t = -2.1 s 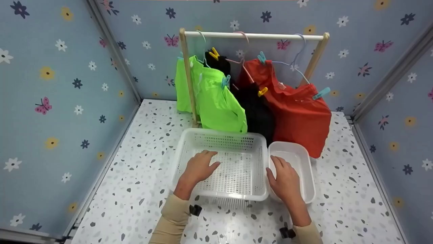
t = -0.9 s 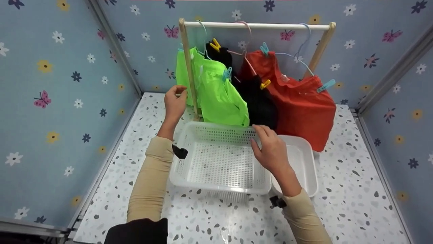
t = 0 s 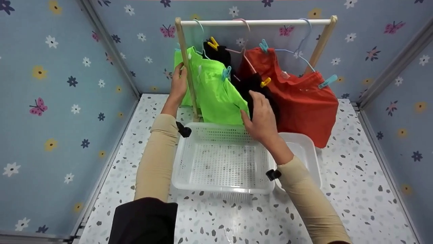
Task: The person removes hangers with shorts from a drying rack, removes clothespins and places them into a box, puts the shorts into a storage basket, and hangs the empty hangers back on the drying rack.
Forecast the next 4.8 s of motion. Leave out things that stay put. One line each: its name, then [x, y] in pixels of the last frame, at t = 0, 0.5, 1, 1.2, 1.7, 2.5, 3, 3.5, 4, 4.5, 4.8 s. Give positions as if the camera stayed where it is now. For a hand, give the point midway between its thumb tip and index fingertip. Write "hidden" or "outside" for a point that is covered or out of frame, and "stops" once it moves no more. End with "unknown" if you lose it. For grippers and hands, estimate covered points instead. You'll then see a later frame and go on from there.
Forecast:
neon green shorts: [212, 89] [212, 89] [211, 90] [210, 89] [211, 91] [222, 89] [232, 95] [241, 103] [245, 114] [243, 121] [243, 123]
light teal hanger: [204, 54] [204, 54] [204, 55] [202, 56] [203, 56] [211, 46] [223, 53] [233, 61] [234, 72] [231, 84] [232, 87]
blue clothespin: [226, 73] [226, 73] [226, 75] [223, 78] [224, 75] [235, 64] [251, 72] [267, 80] [274, 87] [271, 96] [273, 98]
blue clothespin: [177, 49] [177, 49] [177, 49] [177, 48] [180, 53] [191, 45] [198, 52] [203, 62] [200, 75] [194, 89] [193, 92]
left hand: [179, 62] [184, 63] [184, 64] [183, 63] [182, 64] [182, 64] [183, 63] [182, 63] [182, 63] [179, 68] [173, 78]
right hand: [240, 97] [232, 89] [223, 87] [221, 89] [223, 86] [234, 81] [250, 89] [268, 99] [273, 104] [273, 111] [275, 113]

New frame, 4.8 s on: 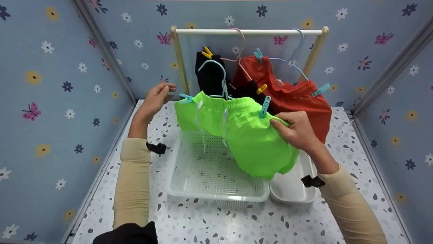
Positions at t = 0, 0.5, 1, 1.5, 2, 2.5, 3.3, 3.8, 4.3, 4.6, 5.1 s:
neon green shorts: [235, 131] [233, 127] [227, 132] [222, 150] [221, 160] [219, 168] [215, 170] [219, 170] [222, 174] stops
light teal hanger: [225, 94] [225, 90] [227, 90] [223, 108] [221, 124] [217, 141] [215, 144] [220, 144] [226, 148] stops
blue clothespin: [265, 106] [269, 104] [276, 103] [269, 116] [260, 131] [253, 145] [245, 151] [250, 148] [255, 156] [256, 158] [259, 158]
blue clothespin: [186, 99] [180, 95] [174, 98] [170, 120] [174, 135] [175, 150] [170, 154] [175, 157] [182, 161] stops
left hand: [167, 84] [170, 95] [165, 100] [160, 120] [165, 136] [167, 149] [156, 153] [163, 157] [169, 159] [169, 162] [170, 166]
right hand: [267, 121] [270, 118] [277, 117] [270, 126] [261, 139] [253, 152] [243, 157] [248, 143] [253, 150] [255, 153] [259, 151]

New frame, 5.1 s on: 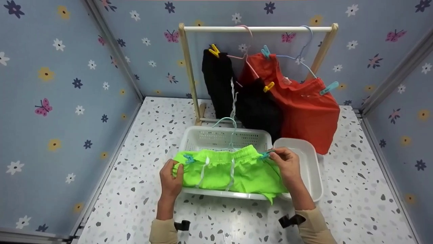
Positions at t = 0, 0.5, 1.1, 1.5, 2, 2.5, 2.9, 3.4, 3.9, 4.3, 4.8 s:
neon green shorts: [229, 172] [230, 172] [231, 171] [232, 172] [232, 172] [232, 172] [232, 172] [231, 171] [225, 165] [214, 156] [217, 160]
light teal hanger: [231, 146] [230, 146] [231, 146] [231, 145] [231, 146] [230, 146] [230, 146] [229, 144] [218, 133] [211, 119] [237, 127]
blue clothespin: [265, 155] [278, 152] [291, 151] [288, 150] [290, 149] [290, 149] [284, 152] stops
blue clothespin: [189, 159] [189, 160] [189, 160] [189, 160] [189, 161] [189, 161] [189, 161] [188, 159] [179, 152] [176, 142] [203, 145]
left hand: [177, 163] [177, 163] [177, 163] [178, 164] [177, 164] [178, 165] [177, 165] [176, 164] [167, 158] [162, 150] [184, 149]
right hand: [265, 149] [278, 146] [284, 148] [282, 146] [283, 144] [285, 143] [284, 142] [283, 139] [284, 132] [275, 131] [262, 136]

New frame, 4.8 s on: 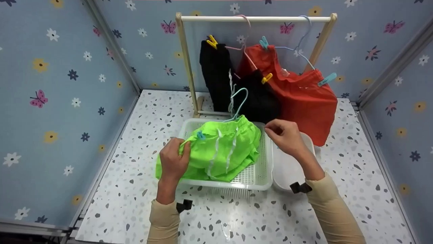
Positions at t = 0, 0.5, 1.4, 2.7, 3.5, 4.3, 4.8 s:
neon green shorts: [214, 151] [212, 155] [214, 162] [214, 161] [213, 157] stops
light teal hanger: [235, 118] [250, 121] [257, 133] [257, 134] [244, 128] [239, 127] [237, 127]
blue clothespin: [201, 136] [215, 141] [226, 146] [241, 144] [269, 149] [282, 149] [282, 146]
left hand: [182, 140] [195, 144] [203, 149] [201, 152] [190, 149] stops
right hand: [260, 127] [228, 138] [219, 143] [237, 141] [262, 148] [276, 139] [279, 135]

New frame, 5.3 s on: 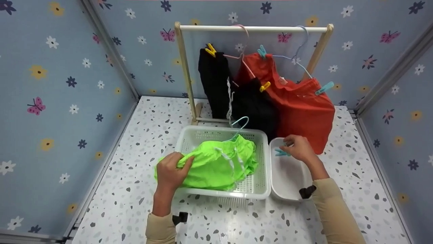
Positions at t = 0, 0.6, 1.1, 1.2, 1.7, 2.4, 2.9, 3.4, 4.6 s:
light teal hanger: [235, 136] [234, 135] [232, 134] [232, 134] [229, 133] [225, 134] [223, 136] [219, 140] [202, 146]
right hand: [277, 142] [277, 144] [275, 144] [275, 143] [276, 141] [262, 150] [258, 153] [255, 137] [247, 144]

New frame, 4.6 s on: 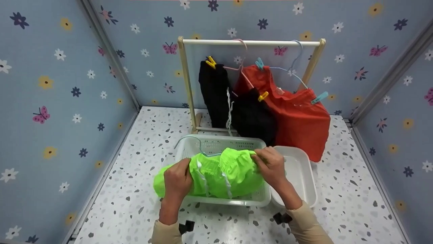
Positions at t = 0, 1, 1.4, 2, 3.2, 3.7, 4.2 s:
neon green shorts: [214, 175] [213, 173] [216, 172] [214, 175] [206, 181] [213, 178] [223, 175]
light teal hanger: [203, 153] [189, 150] [188, 148] [194, 142] [213, 151] [239, 151] [269, 154]
left hand: [186, 159] [174, 161] [173, 157] [168, 152] [188, 155] [211, 153] [241, 148]
right hand: [247, 151] [261, 155] [267, 159] [272, 162] [269, 161] [284, 151] [303, 157]

